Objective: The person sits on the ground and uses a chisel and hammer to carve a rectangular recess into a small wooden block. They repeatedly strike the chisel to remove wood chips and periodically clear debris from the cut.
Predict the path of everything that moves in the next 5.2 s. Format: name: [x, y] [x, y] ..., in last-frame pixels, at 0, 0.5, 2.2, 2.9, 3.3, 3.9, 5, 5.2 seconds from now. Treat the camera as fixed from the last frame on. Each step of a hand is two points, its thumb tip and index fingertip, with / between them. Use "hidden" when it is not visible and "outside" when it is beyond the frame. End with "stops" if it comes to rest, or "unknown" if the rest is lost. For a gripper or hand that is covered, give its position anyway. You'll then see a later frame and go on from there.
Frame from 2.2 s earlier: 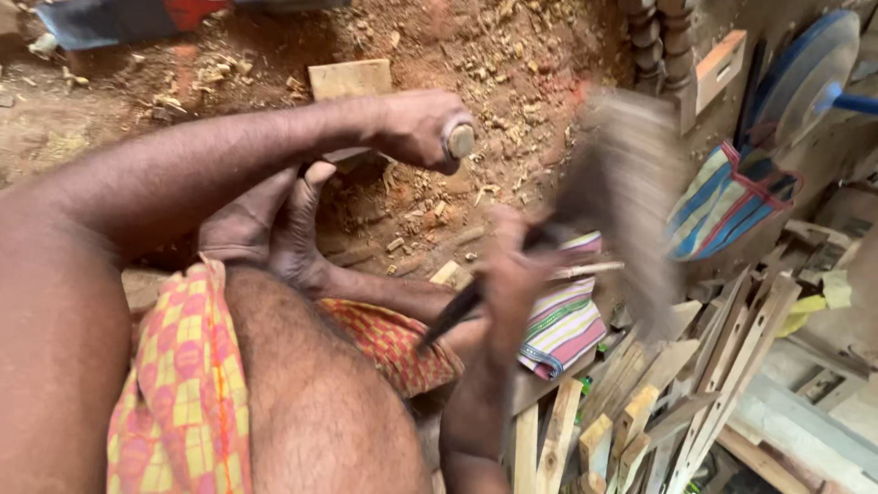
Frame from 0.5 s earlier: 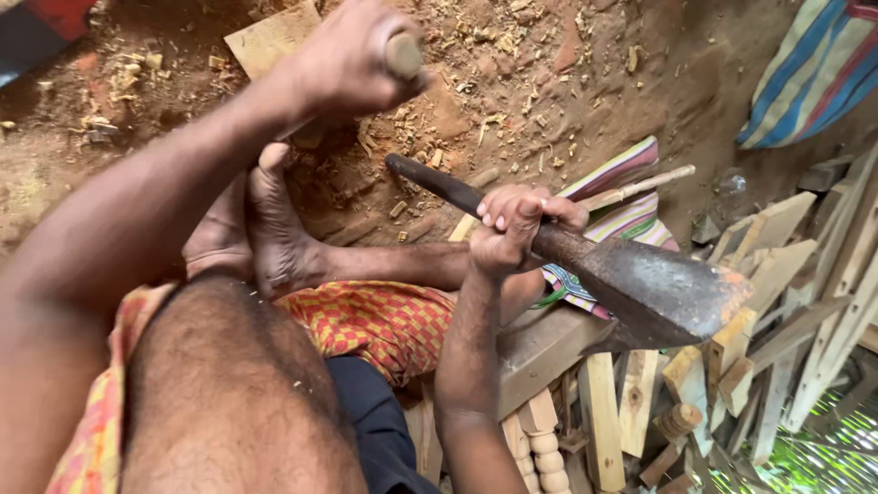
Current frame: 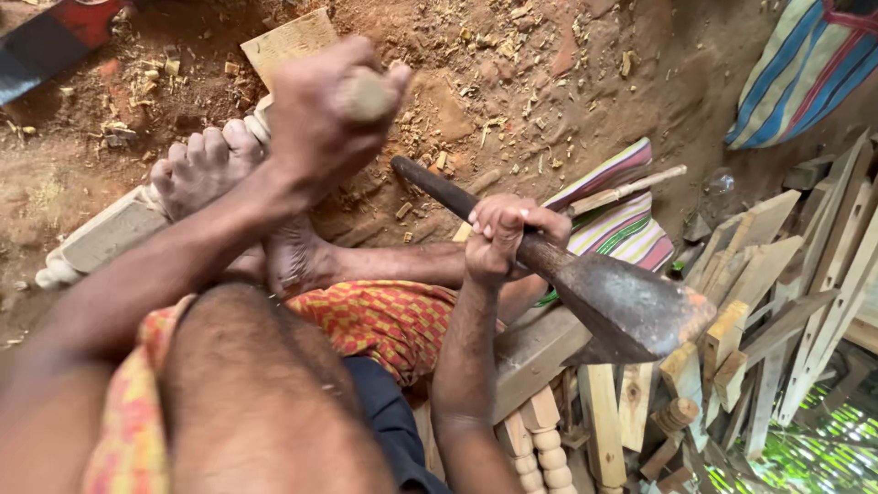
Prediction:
narrow chisel with wooden handle: [361, 97] [347, 2] [332, 35] [332, 52] [443, 12] [345, 47] [419, 56] [405, 62]
adze-like hammer with dark handle: [556, 263] [558, 265] [587, 243] [583, 241] [586, 244] [593, 244] [692, 188] [494, 114]
left hand: [413, 73]/[377, 82] [379, 25]/outside outside [459, 14]/[427, 1] [489, 61]/[461, 18] [466, 25]/[436, 31] [445, 82]/[426, 73] [435, 84]/[439, 56]
right hand: [512, 218]/[531, 217] [528, 225]/[539, 222] [558, 208]/[568, 204] [551, 205]/[565, 199] [553, 207]/[567, 203] [553, 205]/[562, 201] [540, 114]/[581, 80] [462, 159]/[491, 144]

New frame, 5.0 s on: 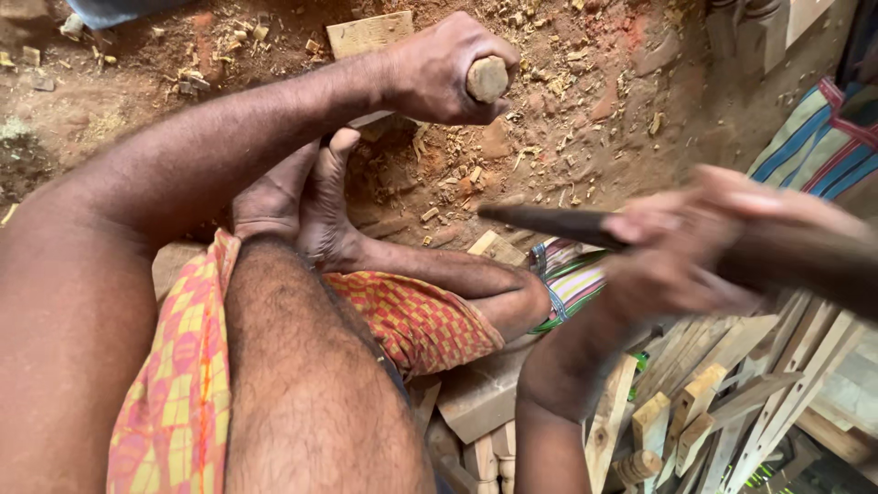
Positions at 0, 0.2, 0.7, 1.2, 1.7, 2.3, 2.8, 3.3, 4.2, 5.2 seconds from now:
narrow chisel with wooden handle: [484, 80] [475, 82] [497, 81] [479, 89] [456, 91] hidden hidden [497, 63] [263, 69] [245, 11]
adze-like hammer with dark handle: [734, 250] [539, 147] [555, 122] [655, 206] [589, 192] [571, 217] [598, 228] [601, 259] [558, 281] [547, 275]
left hand: [504, 108]/[487, 96] [497, 108]/[508, 84] [494, 99]/[511, 79] [481, 112]/[478, 102] [462, 124]/[465, 107] [470, 124]/[451, 120] [505, 102]/[469, 123] [493, 58]/[483, 66] [341, 99]/[337, 36] [354, 62]/[352, 50]
right hand: [604, 156]/[649, 134] [501, 181]/[529, 173] [531, 152]/[551, 140] [512, 161]/[545, 141] [519, 169]/[519, 158] [528, 174]/[555, 177] [564, 186]/[583, 192] [583, 227]/[599, 229] [545, 243]/[558, 248] [528, 226]/[548, 231]

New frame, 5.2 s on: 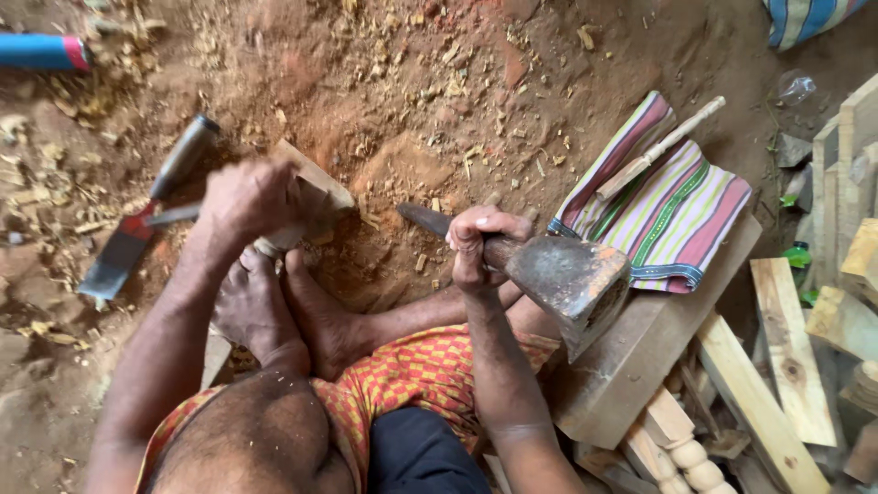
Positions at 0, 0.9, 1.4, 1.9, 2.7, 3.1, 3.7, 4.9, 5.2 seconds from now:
narrow chisel with wooden handle: [195, 211] [250, 179] [284, 160] [287, 159] [291, 187] [305, 187] [329, 188] [232, 203] [235, 219]
adze-like hammer with dark handle: [514, 258] [533, 253] [536, 251] [498, 186] [421, 194] [382, 213] [468, 211] [539, 231] [560, 242]
right hand: [466, 227]/[489, 219] [486, 229]/[515, 218] [483, 225]/[511, 215] [382, 178]/[387, 163] [375, 231]/[370, 192] [355, 216]/[347, 187] [406, 203]/[402, 182] [507, 204]/[533, 197] [530, 217]/[557, 208]

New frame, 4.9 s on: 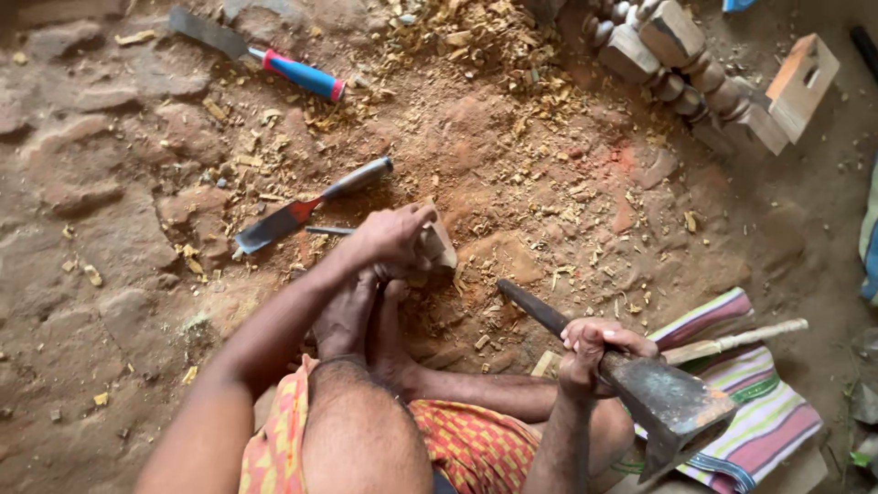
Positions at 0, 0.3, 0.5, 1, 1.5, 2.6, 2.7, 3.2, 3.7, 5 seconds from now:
narrow chisel with wooden handle: [351, 232] [347, 241] [413, 214] [330, 261] hidden [359, 254] stops
adze-like hammer with dark handle: [617, 366] [637, 384] [653, 387] [653, 389] [631, 361] [633, 350] [636, 348] [652, 362] [647, 366] [659, 369]
wide chisel with red neck and grey handle: [306, 209] [306, 209] [306, 209] [306, 209] [306, 209] [306, 209] [306, 209] [306, 209] [363, 182] [395, 226]
left hand: [428, 244]/[425, 221] [419, 225]/[409, 221] [430, 223]/[410, 216] [412, 245]/[392, 222] [406, 233]/[409, 212] outside outside [456, 222]/[485, 201] [370, 191]/[371, 179] [423, 183]/[418, 213]
right hand: [596, 331]/[621, 335] [616, 350]/[642, 353] [638, 354]/[660, 359] [637, 352]/[659, 357] [616, 328]/[636, 331] [619, 313]/[640, 315] [627, 313]/[647, 319] [631, 322]/[654, 330] [628, 332]/[651, 335] [639, 336]/[669, 342]

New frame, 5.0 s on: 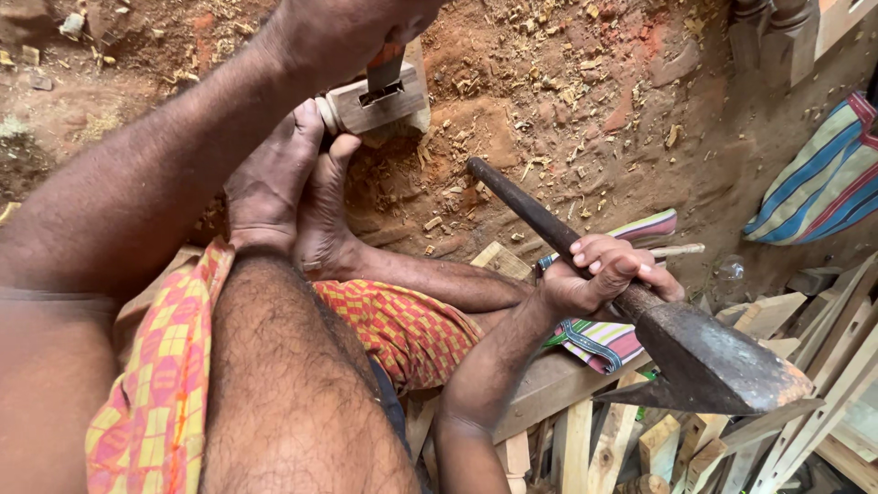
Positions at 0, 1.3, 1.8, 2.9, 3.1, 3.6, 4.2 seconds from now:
adze-like hammer with dark handle: [635, 299] [641, 271] [628, 230] [575, 272] [589, 292] [593, 299] [537, 244]
wide chisel with red neck and grey handle: [388, 49] [448, 51] [490, 149] [594, 128] [538, 124] [484, 130] hidden
left hand: outside/[406, 33] [527, 50]/[508, 37] [509, 138]/[482, 136] [604, 137]/[561, 113] [522, 147]/[479, 124] [491, 125]/[451, 131] [462, 155]/[455, 137]
right hand: [632, 264]/[651, 273] [630, 225]/[656, 232] [567, 206]/[603, 195] [551, 229]/[586, 236] [577, 254]/[599, 263] [572, 288]/[595, 264] [499, 247]/[536, 210]

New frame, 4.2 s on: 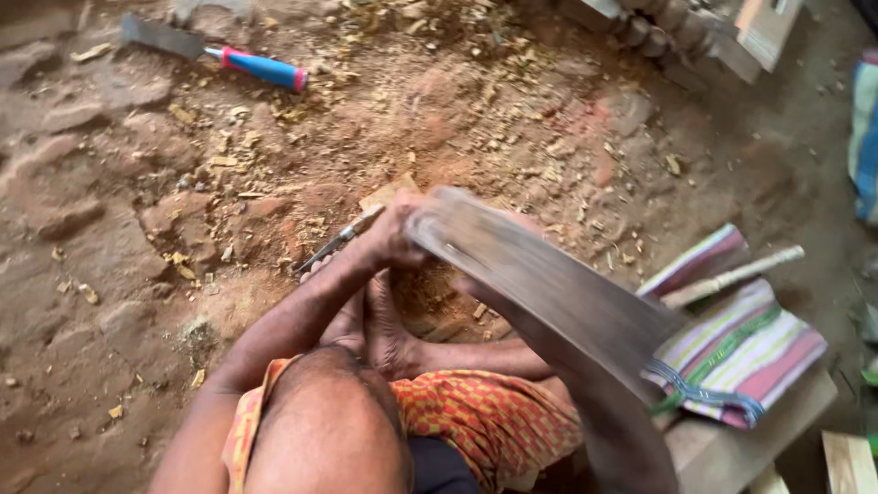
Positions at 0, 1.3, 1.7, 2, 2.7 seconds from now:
adze-like hammer with dark handle: [528, 281] [595, 335] [597, 301] [595, 299] [576, 246]
wide chisel with red neck and grey handle: hidden [440, 215] [450, 221] [459, 230] [412, 276]
left hand: [458, 241]/[447, 231] [479, 226]/[445, 228] [485, 229]/[453, 230] [487, 238]/[461, 236] [426, 273]/[429, 255]
right hand: [494, 293]/[518, 256] [618, 400]/[646, 301] [579, 373]/[576, 276] [572, 373]/[568, 272] [525, 280]/[532, 242]

